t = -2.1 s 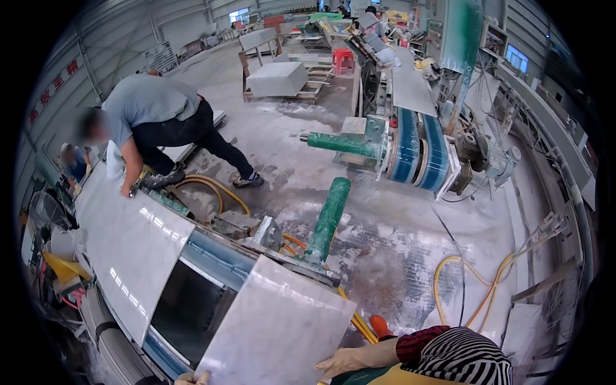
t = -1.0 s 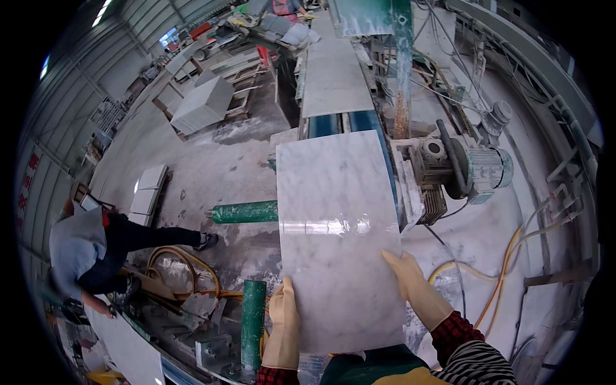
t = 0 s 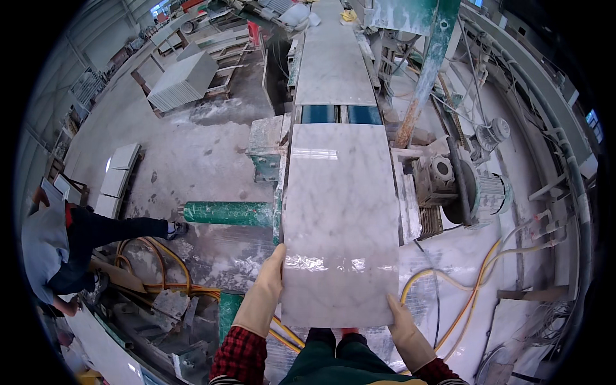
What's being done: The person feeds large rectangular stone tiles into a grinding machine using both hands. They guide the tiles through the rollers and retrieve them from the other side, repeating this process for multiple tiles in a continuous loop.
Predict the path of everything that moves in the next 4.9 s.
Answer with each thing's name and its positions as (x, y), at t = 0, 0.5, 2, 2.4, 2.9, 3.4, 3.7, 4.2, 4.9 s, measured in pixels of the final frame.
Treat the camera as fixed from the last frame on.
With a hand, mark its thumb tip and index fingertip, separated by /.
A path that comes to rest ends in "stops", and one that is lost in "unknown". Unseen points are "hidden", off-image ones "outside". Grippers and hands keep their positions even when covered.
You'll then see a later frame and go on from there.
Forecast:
white marble tile: (341, 218) (340, 201) (337, 181) (332, 180) (311, 203) stops
left hand: (283, 246)/(298, 253) (283, 281)/(294, 293) (280, 245)/(291, 253) (290, 241)/(296, 253) (202, 314)/(209, 310) outside outside outside outside
right hand: (382, 311)/(384, 297) (394, 278)/(385, 282) (394, 244)/(387, 251) (400, 236)/(394, 246) (379, 236)/(379, 226) (326, 217)/(321, 212) (413, 216)/(409, 211) (433, 274)/(433, 265) (325, 338)/(329, 324)

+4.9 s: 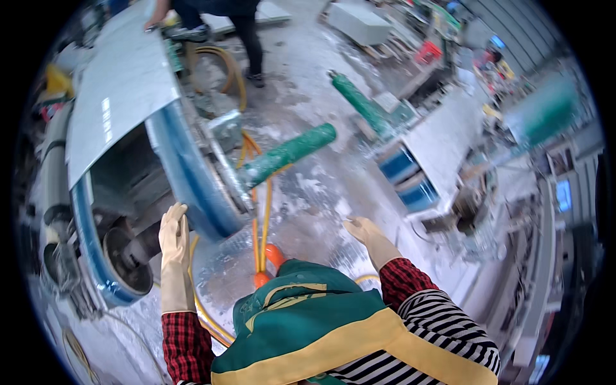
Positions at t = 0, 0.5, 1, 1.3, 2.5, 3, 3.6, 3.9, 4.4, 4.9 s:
left hand: (186, 218)/(186, 208) (135, 272)/(133, 266) (103, 237)/(96, 227) (100, 201)/(91, 189) (102, 204)/(94, 193) (103, 208)/(95, 197) (104, 204)/(96, 195) (104, 205)/(96, 194) stops
right hand: (346, 222)/(349, 220) (209, 175)/(203, 160) (186, 152)/(185, 133) (182, 154)/(181, 135) (180, 150)/(179, 140) (179, 143)/(178, 134) (185, 146)/(182, 133) stops

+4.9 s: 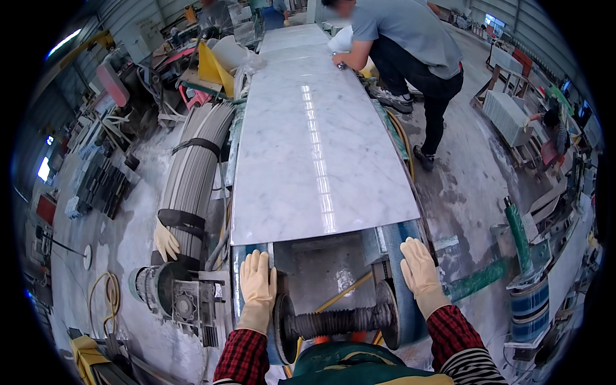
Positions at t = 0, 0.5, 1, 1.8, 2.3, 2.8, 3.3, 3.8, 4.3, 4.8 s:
left hand: (273, 270)/(265, 254) (273, 272)/(265, 255) (274, 273)/(265, 257) (274, 276)/(265, 260) (274, 278)/(265, 263) (273, 280)/(264, 264) stops
right hand: (406, 259)/(406, 247) (408, 260)/(406, 251) (409, 261)/(407, 253) (409, 265)/(407, 255) (409, 267)/(407, 256) (410, 269)/(408, 259) (410, 271)/(409, 261) (410, 272)/(409, 263) stops

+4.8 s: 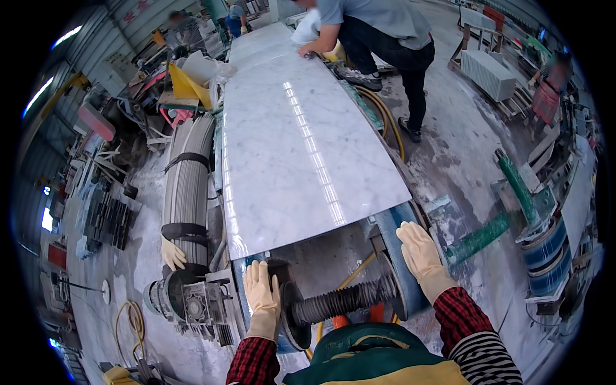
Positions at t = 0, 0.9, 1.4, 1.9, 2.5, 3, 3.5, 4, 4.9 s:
white marble tile: (306, 164) (309, 171) (310, 175) (302, 177) (303, 176) (308, 177) (305, 194) (329, 171) (331, 162)
left hand: (274, 277)/(263, 263) (317, 238)/(318, 210) (282, 223)/(299, 194) (271, 222)/(289, 190) (273, 224)/(288, 188) (276, 223)/(292, 190) (306, 233)/(311, 211) (285, 309)/(280, 299) (280, 302)/(268, 285)
right hand: (407, 243)/(402, 233) (406, 247)/(404, 238) (405, 251)/(405, 244) (402, 257)/(400, 244) (407, 254)/(404, 245) (407, 256)/(409, 248) (328, 212)/(327, 218) (361, 187)/(363, 185) (379, 171)/(376, 175)

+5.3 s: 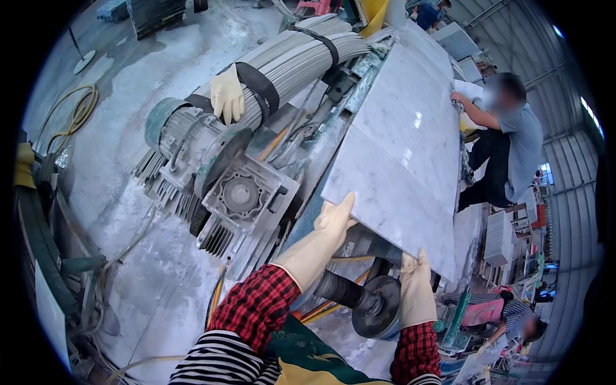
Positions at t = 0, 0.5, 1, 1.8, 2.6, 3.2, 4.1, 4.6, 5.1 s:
white marble tile: (397, 197) (355, 280) (368, 311) (369, 299) (360, 309) (353, 308) (351, 305) (358, 305) (370, 306)
left hand: (355, 197)/(345, 191) (290, 303)/(288, 290) (321, 344)/(310, 318) (335, 357)/(343, 334) (295, 286)/(310, 273) (277, 264)/(289, 270) (335, 263)/(334, 243) (335, 263)/(321, 249) (353, 285)/(332, 266)
right hand: (425, 250)/(417, 246) (379, 325)/(371, 318) (416, 334)/(406, 331) (438, 332)/(427, 336) (423, 345)/(415, 347) (402, 348)/(393, 347) (336, 334)/(313, 332) (336, 334)/(317, 331) (324, 334)/(316, 332)

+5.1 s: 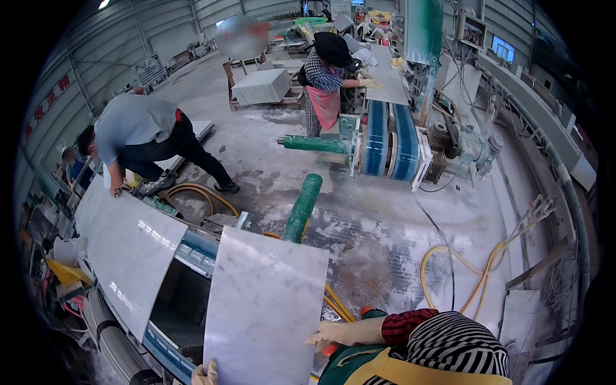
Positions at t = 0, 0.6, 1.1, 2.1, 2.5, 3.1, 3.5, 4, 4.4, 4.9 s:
white marble tile: (265, 310) (331, 189) (385, 174) (382, 172) (386, 144) (386, 140) (388, 127) stops
left hand: (214, 359)/(211, 367) (283, 211)/(276, 227) (349, 179)/(348, 192) (351, 172)/(343, 187) (353, 149)/(348, 159) (354, 174)/(360, 187) (358, 156)/(361, 164) (360, 151)/(364, 159) (361, 149)/(366, 158) (364, 148)/(370, 161)
right hand: (308, 342)/(312, 344) (363, 200)/(359, 202) (406, 167)/(406, 176) (413, 223)/(408, 232) (416, 189)/(410, 195) (411, 185)/(400, 196) (409, 168)/(399, 177) (409, 162)/(399, 171) (410, 159)/(400, 168) (413, 159)/(403, 170)

